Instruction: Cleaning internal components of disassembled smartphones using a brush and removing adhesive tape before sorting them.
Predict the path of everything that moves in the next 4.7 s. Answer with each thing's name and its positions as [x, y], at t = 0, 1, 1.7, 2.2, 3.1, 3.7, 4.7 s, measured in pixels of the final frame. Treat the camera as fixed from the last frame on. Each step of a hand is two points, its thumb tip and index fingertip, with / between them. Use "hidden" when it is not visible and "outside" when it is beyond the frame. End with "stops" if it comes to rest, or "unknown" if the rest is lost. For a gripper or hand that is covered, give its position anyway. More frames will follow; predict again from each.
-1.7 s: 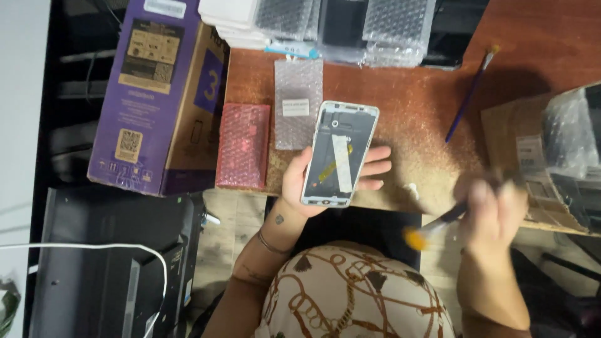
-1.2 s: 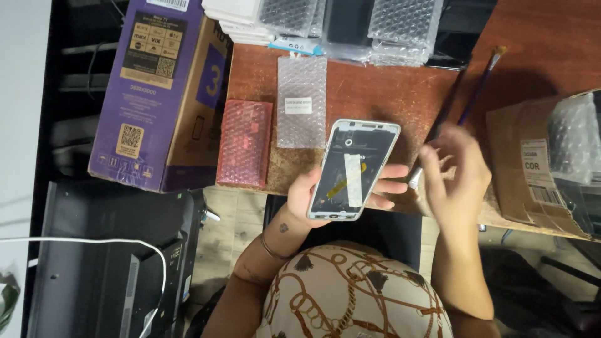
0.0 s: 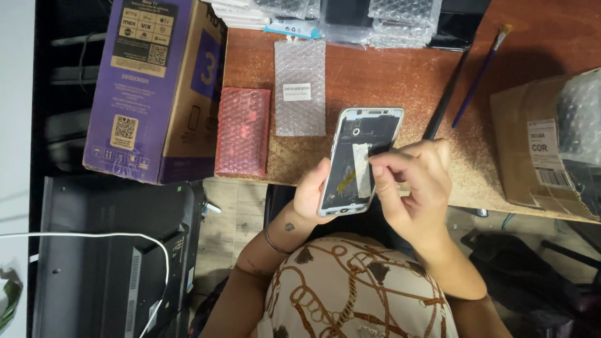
disassembled smartphone: [361, 161] [365, 165] [365, 164] [365, 165] [350, 158] [349, 157] [327, 141]
white tape strip: [362, 170] [364, 174] [365, 174] [366, 174] [352, 167] [354, 184] [366, 246]
yellow tape strip: [348, 180] hidden [356, 186] [350, 182] [340, 176] [344, 169] [324, 152]
left hand: [328, 163]/[361, 153] [350, 190]/[383, 153] [345, 182]/[378, 146] [348, 186]/[375, 150] [328, 172]/[361, 143] [313, 160]/[374, 140] [289, 138]/[353, 108]
right hand: [376, 160]/[372, 158] [360, 168]/[371, 162] [359, 165]/[374, 156] [366, 160]/[375, 157] [352, 156]/[354, 152] [363, 198]/[357, 192] [383, 269]/[379, 262]

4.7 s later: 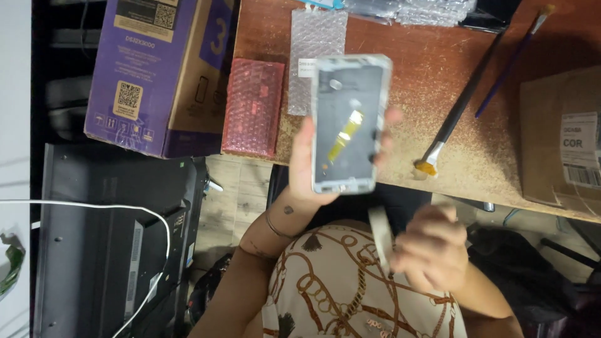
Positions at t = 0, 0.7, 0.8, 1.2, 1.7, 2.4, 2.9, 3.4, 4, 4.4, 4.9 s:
disassembled smartphone: [349, 125] [344, 127] [354, 133] [375, 148] [378, 146] [367, 143] [366, 143] [362, 136] [357, 122] [357, 120] [388, 147]
white tape strip: [380, 238] [416, 216] [410, 208] [381, 155] [382, 154] [375, 147] [372, 148] [367, 149] [361, 143] [361, 141] [377, 171]
yellow tape strip: [345, 137] [342, 143] [349, 150] [364, 170] [362, 167] [359, 163] [356, 164] [353, 161] [351, 145] [351, 144] [367, 150]
left hand: [308, 119]/[380, 90] [299, 132]/[377, 101] [310, 138]/[386, 108] [338, 171]/[391, 121] [354, 185]/[396, 121] [335, 163]/[388, 117] [328, 165]/[393, 123] [326, 155]/[391, 118] [318, 123]/[388, 99] [321, 118]/[381, 96] [356, 162]/[399, 139]
right hand: [397, 263]/[392, 255] [392, 222]/[424, 211] [390, 234]/[418, 207] [377, 159]/[392, 152] [379, 150]/[394, 145] [368, 170]/[379, 145] [378, 166]/[380, 149] [365, 184]/[361, 166] [350, 230]/[345, 192] [357, 227]/[349, 180] [402, 145]/[409, 143]

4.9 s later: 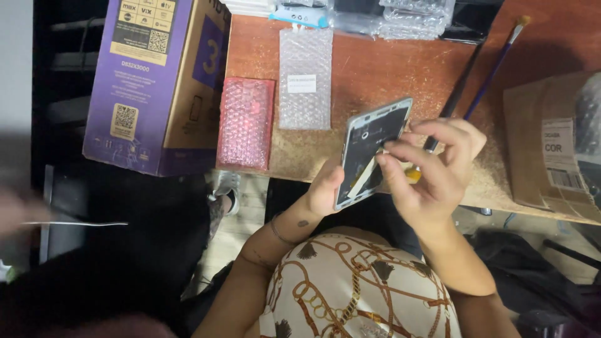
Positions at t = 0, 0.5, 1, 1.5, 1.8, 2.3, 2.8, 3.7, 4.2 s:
disassembled smartphone: [372, 153] [377, 157] [378, 165] [377, 161] [375, 154] [350, 134] [343, 133] [339, 137] [339, 137]
white tape strip: [363, 177] [372, 176] [370, 183] [367, 185] [366, 182] [392, 220] [445, 194] [451, 170] [454, 159]
yellow tape strip: [352, 156] [368, 161] [385, 167] [380, 174] [375, 174] [390, 217] [455, 196] [456, 171] [456, 160]
left hand: [342, 169]/[383, 145] [348, 174]/[386, 147] [344, 169]/[375, 156] [337, 157]/[374, 149] [338, 150]/[379, 141] [314, 132]/[365, 108] [306, 129]/[368, 108] [301, 132]/[364, 112] [302, 133]/[365, 113]
right hand: [381, 151]/[389, 149] [379, 164]/[392, 150] [388, 166]/[388, 168] [391, 177]/[393, 180] [388, 184]/[390, 188] [400, 216]/[405, 210] [465, 183]/[499, 175] [470, 174]/[453, 192] [446, 162]/[445, 146]

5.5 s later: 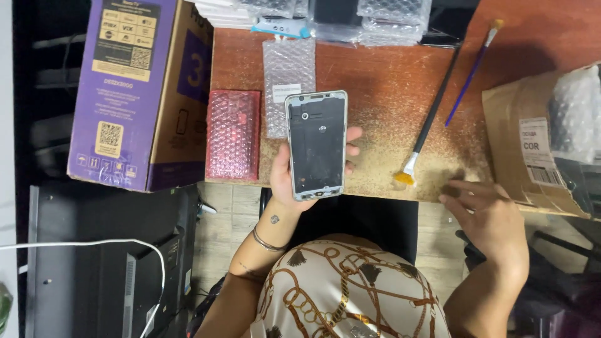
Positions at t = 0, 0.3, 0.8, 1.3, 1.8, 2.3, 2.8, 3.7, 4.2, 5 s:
disassembled smartphone: [316, 145] [324, 148] [343, 153] [353, 148] [357, 143] [341, 134] [333, 133] [365, 154] [371, 158] [384, 172]
large black-handled brush: [432, 115] [432, 115] [431, 113] [470, 227] [482, 208] [437, 208] [459, 247] [511, 215] [502, 238] [508, 263]
left hand: [282, 144]/[337, 118] [290, 146]/[346, 124] [307, 146]/[361, 128] [319, 146]/[375, 124] [326, 132]/[383, 121] [315, 155]/[351, 100] [309, 177]/[349, 106] [338, 170]/[385, 145] [341, 153]/[400, 131] [358, 160]/[403, 166]
right hand: [444, 197]/[453, 205] [475, 193]/[453, 164] [402, 137]/[424, 148] [421, 198]/[438, 200] [409, 169]/[416, 168] [395, 184]/[396, 179] [385, 220]/[387, 219] [432, 164]/[428, 181] [424, 195]/[427, 202] [447, 205]/[439, 189]

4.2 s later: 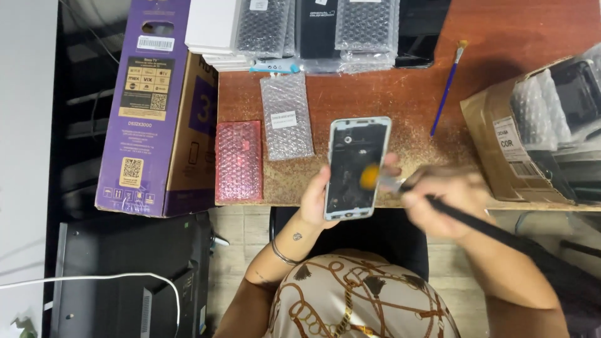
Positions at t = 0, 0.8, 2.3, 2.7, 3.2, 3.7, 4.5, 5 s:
disassembled smartphone: [356, 168] [375, 183] [346, 159] [332, 153] [335, 154] [346, 157] [353, 161] [364, 148]
large black-handled brush: [465, 220] [456, 232] [470, 223] [442, 226] [443, 221] [459, 217] [430, 248] [479, 220]
left hand: [328, 165]/[380, 144] [350, 174]/[392, 176] [313, 153]/[368, 140] [300, 152]/[353, 133] [301, 152]/[358, 131] [312, 151]/[368, 135] [319, 158]/[377, 140] [335, 149]/[354, 142]
right hand: [404, 195]/[410, 203] [418, 197]/[411, 186] [405, 200]/[399, 207] [376, 209]/[373, 212] [386, 207]/[381, 214] [392, 207]/[394, 221] [371, 229]/[367, 239] [452, 191]/[439, 177]

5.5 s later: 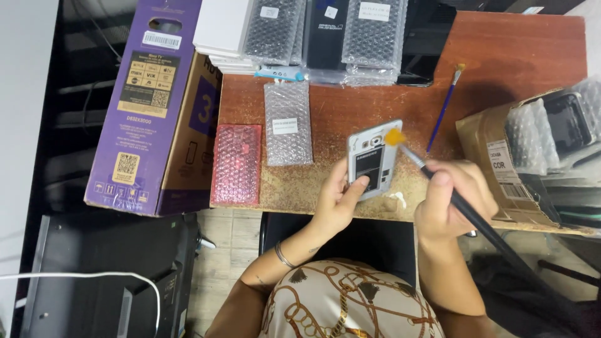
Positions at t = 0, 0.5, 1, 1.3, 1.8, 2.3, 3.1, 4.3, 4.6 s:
disassembled smartphone: [374, 160] [383, 157] [377, 154] [367, 152] [347, 148] [328, 135] [306, 164] [380, 159] [402, 164]
large black-handled brush: [474, 218] [478, 208] [484, 213] [460, 233] [457, 223] [454, 230] [431, 138] [433, 120] [433, 120]
left hand: [366, 176]/[363, 149] [367, 181]/[369, 160] [355, 177]/[357, 158] [351, 178]/[350, 158] [334, 162]/[326, 134] [308, 150]/[304, 127] [298, 168]/[323, 135] [326, 135]/[280, 108] [317, 126]/[274, 87]
right hand: [432, 173]/[422, 169] [451, 173]/[430, 173] [459, 178]/[440, 175] [420, 192]/[404, 185] [400, 176]/[394, 174] [406, 190]/[400, 189] [419, 156]/[438, 156] [385, 163]/[395, 144] [405, 169]/[417, 155]

